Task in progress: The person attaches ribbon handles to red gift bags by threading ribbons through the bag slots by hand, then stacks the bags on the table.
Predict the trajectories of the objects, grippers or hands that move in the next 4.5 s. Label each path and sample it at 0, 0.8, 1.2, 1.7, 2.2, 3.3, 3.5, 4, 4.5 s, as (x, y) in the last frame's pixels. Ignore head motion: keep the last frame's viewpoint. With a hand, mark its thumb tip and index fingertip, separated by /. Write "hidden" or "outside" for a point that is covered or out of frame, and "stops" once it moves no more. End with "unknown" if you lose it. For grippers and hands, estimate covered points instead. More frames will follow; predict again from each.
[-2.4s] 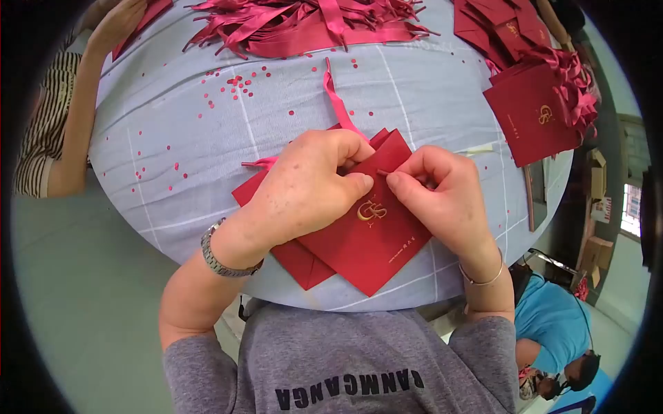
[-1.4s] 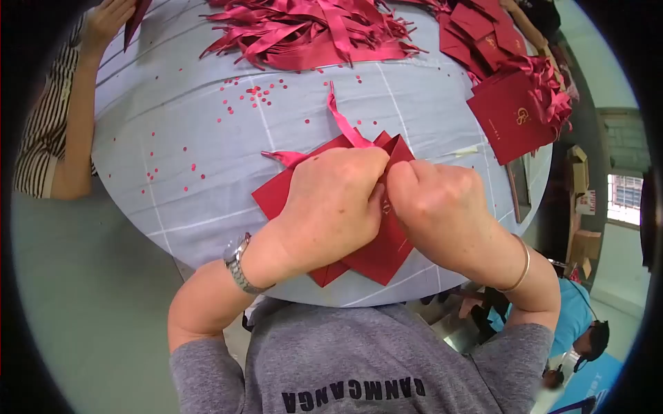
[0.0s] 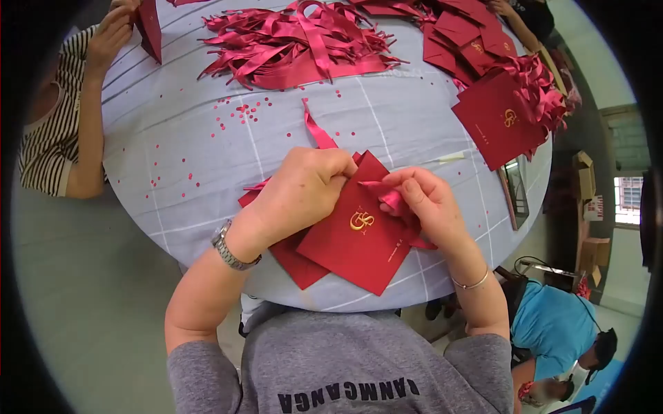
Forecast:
red gift bag with gold logo: (360, 228) (364, 233) (372, 232) (364, 223) (364, 229) (337, 235) (334, 234) (341, 238) (342, 240)
pink satin ribbon: (392, 197) (365, 199) (388, 209) (415, 211) (413, 234) (358, 196) (357, 195) (354, 195) (351, 194)
left hand: (337, 175)/(350, 168) (246, 163)/(248, 146) (326, 246)/(314, 229) (317, 210)/(306, 193) (303, 214)/(304, 191) (297, 218)/(297, 211) (296, 220)/(299, 215) (290, 232)/(291, 222) (286, 230)/(290, 224)
right hand: (396, 185)/(385, 180) (379, 217)/(373, 195) (428, 234)/(422, 213) (464, 266)/(462, 243) (467, 293)/(469, 277) (324, 238)/(329, 232) (325, 235)/(330, 230) (326, 236)/(333, 232) (319, 234)/(331, 234)

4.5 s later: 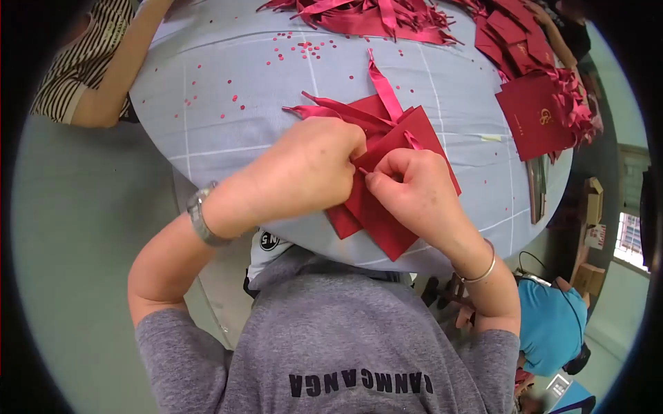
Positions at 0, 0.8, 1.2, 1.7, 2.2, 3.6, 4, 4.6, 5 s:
red gift bag with gold logo: (400, 184) (405, 171) (396, 166) (389, 166) (385, 169) (369, 172) (374, 169) (397, 178) (412, 171)
pink satin ribbon: (412, 142) (427, 137) (424, 143) (425, 158) (434, 155) (343, 145) (344, 144) (386, 146) (420, 133)
left hand: (342, 164)/(346, 159) (348, 164)/(363, 160) (332, 151)/(341, 148) (325, 155)/(334, 151) (326, 160)/(336, 157) (219, 109)/(218, 103) (206, 144)/(201, 121) (332, 177)/(322, 171) (416, 138)/(394, 113)
right hand: (373, 177)/(383, 180) (377, 180)/(381, 178) (417, 204)/(422, 184) (430, 170)/(421, 168) (446, 167)/(442, 152) (408, 176)/(412, 148) (403, 189)/(413, 152) (432, 138)/(440, 105) (468, 136)/(476, 106)

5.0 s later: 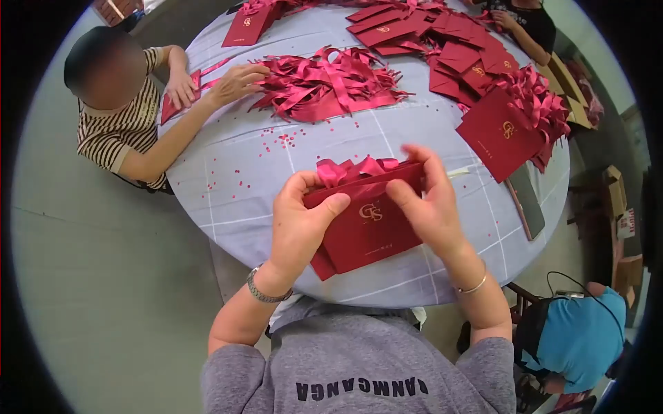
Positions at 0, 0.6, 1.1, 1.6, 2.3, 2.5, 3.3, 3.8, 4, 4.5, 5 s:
red gift bag with gold logo: (369, 220) (370, 225) (394, 178) (495, 135) stops
red gift bag with gold logo: (323, 259) (323, 259) (323, 259) (348, 220) (338, 217) (343, 219) (336, 220) (331, 219) (330, 219) (333, 223) (325, 225)
pink satin ribbon: (359, 190) (370, 193) (392, 132) (522, 110) hidden hidden hidden hidden hidden hidden hidden
pink satin ribbon: hidden hidden hidden hidden hidden (342, 104) (376, 149) (379, 147) (379, 148) (375, 145) (369, 145)
left hand: (345, 196)/(331, 181) (349, 199)/(334, 186) (354, 168)/(344, 141) (321, 209)/(311, 178) (323, 189)/(322, 172) (333, 189)/(331, 175) (337, 188)/(345, 182) (334, 183)/(340, 182) (334, 183)/(340, 182) (333, 185)/(340, 183) (327, 185)/(338, 187)
right hand: (389, 183)/(400, 154) (400, 147)/(393, 155) (443, 187)/(439, 179) (513, 149)/(541, 148) (373, 117)/(362, 107) (354, 106)/(342, 102) (361, 188)/(364, 190) (355, 197)/(361, 198) (355, 193)/(362, 197) (352, 188)/(361, 196) (346, 197)/(353, 196)

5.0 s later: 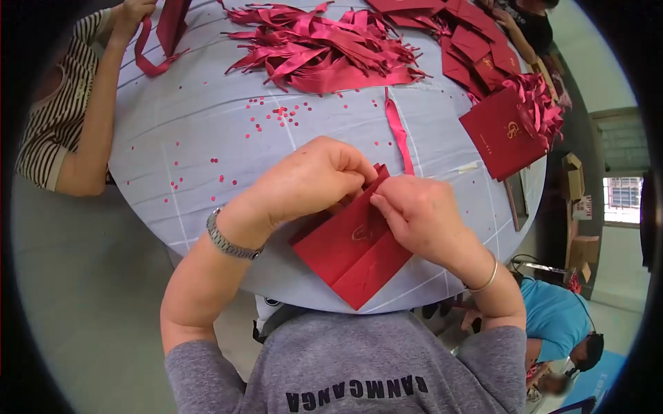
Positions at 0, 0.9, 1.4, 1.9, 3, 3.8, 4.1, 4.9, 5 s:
red gift bag with gold logo: (357, 238) (371, 235) (373, 237) (368, 240) (374, 236) (371, 250) (372, 254) (365, 253) (365, 252)
pink satin ribbon: (399, 135) (398, 204) (390, 190) (390, 186) (406, 193) (401, 210) (398, 210) (386, 207) (385, 206)
left hand: (359, 187)/(370, 189) (349, 180)/(354, 177) (292, 171)/(299, 153) (299, 224)/(293, 221) (317, 206)/(312, 197) (331, 218)/(335, 210) (329, 227)/(332, 220) (323, 229)/(327, 222) (323, 229)/(328, 222)
right hand: (377, 200)/(386, 198) (388, 179)/(389, 174) (429, 151)/(417, 136) (465, 189)/(461, 182) (428, 270)/(413, 263) (366, 242)/(365, 232) (363, 239)/(362, 232) (353, 239)/(352, 236) (354, 237)/(354, 233)

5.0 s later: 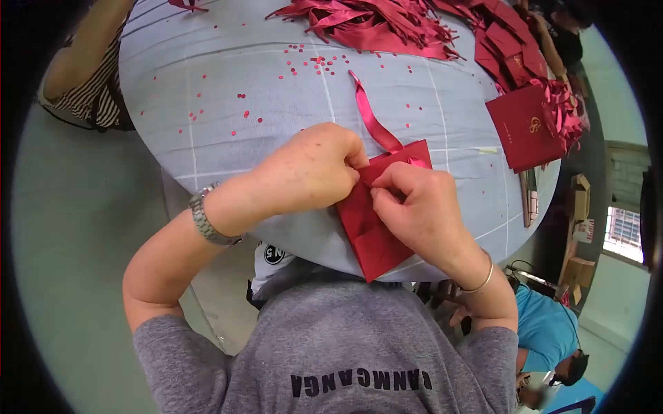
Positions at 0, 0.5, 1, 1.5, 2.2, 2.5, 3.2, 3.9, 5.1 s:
red gift bag with gold logo: (386, 209) (389, 189) (383, 194) (379, 196) (378, 196) (389, 202) (382, 183) (378, 186) (379, 173)
pink satin ribbon: (414, 162) (416, 139) (412, 151) (408, 146) (385, 136) (414, 166) (406, 173) (405, 181) (357, 130)
left hand: (348, 176)/(353, 171) (345, 175)/(353, 163) (333, 174)/(337, 170) (332, 174)/(338, 171) (331, 169)/(340, 163) (338, 191)/(350, 185) (328, 170)/(332, 169) (322, 174)/(324, 174) (352, 146)/(358, 126)
right hand: (380, 189)/(380, 185) (373, 184)/(380, 178) (368, 190)/(371, 183) (363, 183)/(366, 184) (360, 177)/(362, 160) (363, 202)/(366, 183) (418, 216)/(443, 169) (403, 164)/(413, 170) (412, 183)/(414, 183)

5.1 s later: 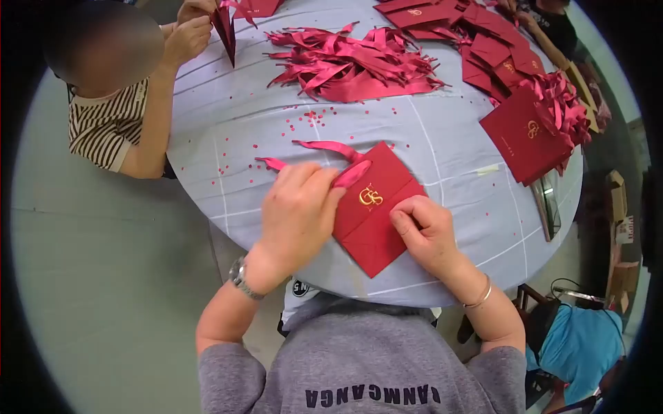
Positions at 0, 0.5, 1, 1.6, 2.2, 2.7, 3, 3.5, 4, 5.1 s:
red gift bag with gold logo: (376, 209) (392, 193) (388, 193) (388, 193) (388, 193) (388, 193) (388, 193) (393, 196) (388, 210) (380, 221)
pink satin ribbon: (352, 174) (363, 166) (355, 136) (355, 136) (355, 136) (355, 136) (355, 136) (362, 125) (366, 129) (365, 138)
pink satin ribbon: hidden hidden hidden (401, 79) (399, 154) (392, 143) (403, 150) (569, 179) (487, 207) (467, 193)
left hand: (334, 189)/(335, 172) (360, 185)/(354, 174) (284, 187)/(282, 176) (324, 216)/(323, 206) (421, 205)/(441, 184) (422, 177)/(416, 169) (423, 178)/(422, 170) (378, 170)/(372, 150) (383, 174)/(381, 161) (375, 179)/(378, 175)
right hand: (395, 214)/(398, 213) (436, 203)/(459, 163) (394, 244)/(393, 210) (424, 75)/(426, 72) (430, 168)/(411, 147) (448, 164)/(423, 146) (435, 179)/(431, 161) (619, 183)/(618, 167) (409, 173)/(413, 168) (398, 185)/(401, 179)

